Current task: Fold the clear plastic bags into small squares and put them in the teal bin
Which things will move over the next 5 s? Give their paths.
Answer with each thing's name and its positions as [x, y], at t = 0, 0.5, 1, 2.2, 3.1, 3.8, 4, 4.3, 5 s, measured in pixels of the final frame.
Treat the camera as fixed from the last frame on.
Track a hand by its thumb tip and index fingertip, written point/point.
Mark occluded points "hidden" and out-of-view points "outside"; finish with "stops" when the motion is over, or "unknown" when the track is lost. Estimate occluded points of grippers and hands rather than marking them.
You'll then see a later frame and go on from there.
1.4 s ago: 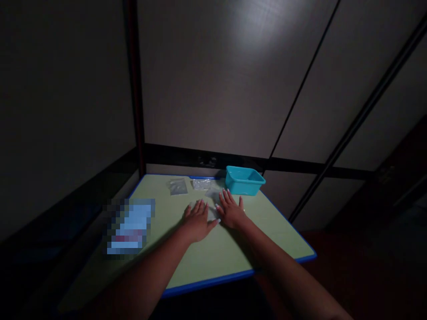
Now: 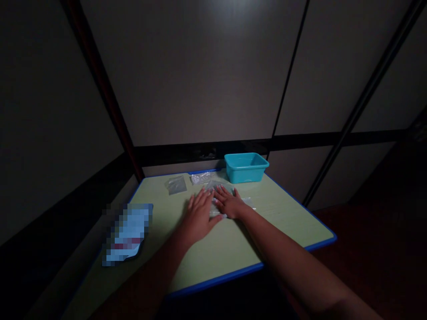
left hand: [220, 212]/[214, 194] [225, 221]/[215, 202] [210, 209]/[200, 194] [214, 214]/[209, 199] [225, 216]/[217, 199] [212, 209]/[206, 197] [203, 205]/[194, 194] [203, 204]/[195, 192] [205, 200]/[201, 184]
right hand: [214, 201]/[212, 190] [216, 201]/[213, 189] [215, 200]/[212, 189] [222, 198]/[222, 183] [216, 200]/[214, 187] [216, 199]/[215, 186] [220, 197]/[220, 186] [222, 195]/[222, 184] [232, 178]/[245, 162]

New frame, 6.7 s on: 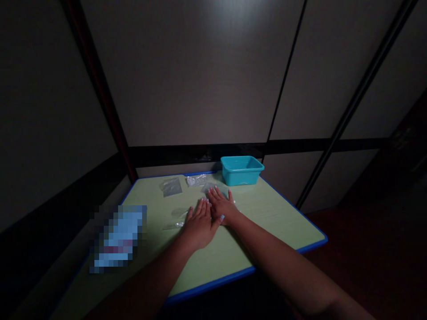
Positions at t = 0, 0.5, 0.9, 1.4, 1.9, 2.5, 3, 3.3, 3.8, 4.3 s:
left hand: [221, 217]/[209, 203] [220, 218]/[208, 204] [214, 211]/[205, 196] [205, 197]/[202, 194] [186, 186]/[179, 195] [188, 187]/[180, 197] [188, 188]/[181, 197] [182, 185]/[179, 200] [165, 182]/[173, 201] [168, 181]/[176, 200]
right hand: [209, 206]/[208, 191] [219, 194]/[220, 176] [229, 184]/[240, 165] [234, 178]/[236, 184] [239, 178]/[245, 189] [238, 178]/[244, 189] [240, 179]/[244, 189] [240, 179]/[244, 189] [238, 180]/[243, 190] [236, 180]/[242, 190]

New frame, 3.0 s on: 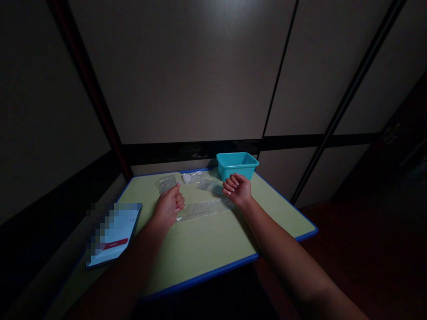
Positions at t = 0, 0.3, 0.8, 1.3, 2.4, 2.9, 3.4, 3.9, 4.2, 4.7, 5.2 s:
left hand: [183, 184]/[176, 194] [177, 181]/[174, 196] [160, 179]/[168, 197] [163, 178]/[171, 196] [167, 180]/[171, 196] [169, 180]/[176, 193] [163, 180]/[172, 192] [165, 181]/[177, 192] [166, 181]/[178, 191] [169, 182]/[183, 190] [179, 185]/[197, 191]
right hand: [235, 175]/[239, 185] [234, 175]/[239, 185] [232, 176]/[238, 185] [231, 176]/[236, 185] [227, 177]/[234, 186] [226, 178]/[232, 186] [225, 178]/[232, 186] [224, 179]/[230, 186] [224, 179]/[230, 186] [224, 179]/[228, 186] [211, 188]/[208, 198]

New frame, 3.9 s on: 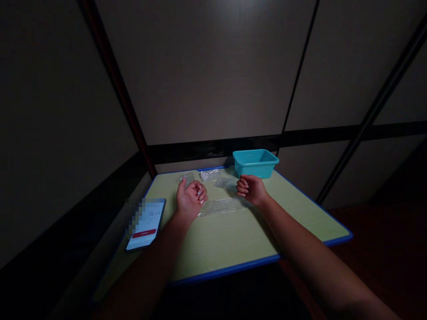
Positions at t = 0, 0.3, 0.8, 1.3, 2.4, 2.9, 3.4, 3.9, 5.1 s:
left hand: [186, 178]/[197, 188] [187, 178]/[198, 188] [189, 179]/[203, 187] [198, 181]/[216, 188] [234, 211]/[229, 198] [239, 211]/[231, 196] [236, 208]/[226, 198] [224, 205]/[213, 194] [214, 204]/[210, 190]
right hand: [242, 176]/[249, 184] [242, 177]/[248, 184] [242, 176]/[247, 184] [229, 185]/[226, 195] [232, 189]/[230, 187] [227, 200]/[222, 186] [225, 199]/[222, 187] [226, 196]/[223, 184] [242, 184]/[241, 183]

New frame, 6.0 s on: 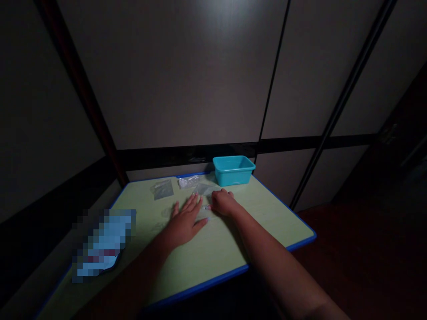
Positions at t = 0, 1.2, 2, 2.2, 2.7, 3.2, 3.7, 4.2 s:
long clear plastic bag: [200, 212] [203, 210] [201, 209] [201, 209] [200, 209] [197, 211] [197, 209] [198, 203]
left hand: [204, 218]/[202, 199] [212, 224]/[203, 204] [211, 223]/[200, 203] [211, 222]/[198, 202] [213, 227]/[202, 203] [214, 229]/[208, 204] [211, 211]/[209, 193] [202, 203]/[208, 199]
right hand: [209, 207]/[213, 201] [218, 198]/[223, 201] [219, 196]/[223, 199] [217, 193]/[220, 193] [211, 190]/[216, 187] [206, 187]/[208, 185] [205, 188]/[207, 189] [207, 184]/[207, 188]

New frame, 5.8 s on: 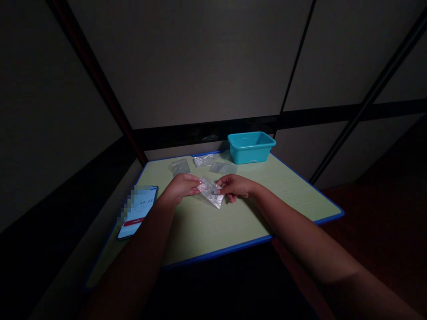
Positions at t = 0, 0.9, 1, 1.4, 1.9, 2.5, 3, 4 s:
long clear plastic bag: [211, 192] [205, 188] [205, 187] [203, 187] [206, 190] stops
left hand: [203, 182]/[201, 182] [195, 178]/[194, 179] [195, 178]/[193, 178] [195, 177]/[192, 178] [195, 179]/[195, 179] [198, 181]/[197, 182] [198, 181]/[198, 183] [190, 190]/[191, 188]
right hand: [214, 194]/[215, 190] [216, 186]/[221, 191] [215, 186]/[221, 190] [212, 184]/[211, 184] [213, 188]/[213, 185] [216, 188]/[215, 183] [214, 188]/[214, 183] [216, 191]/[212, 184]

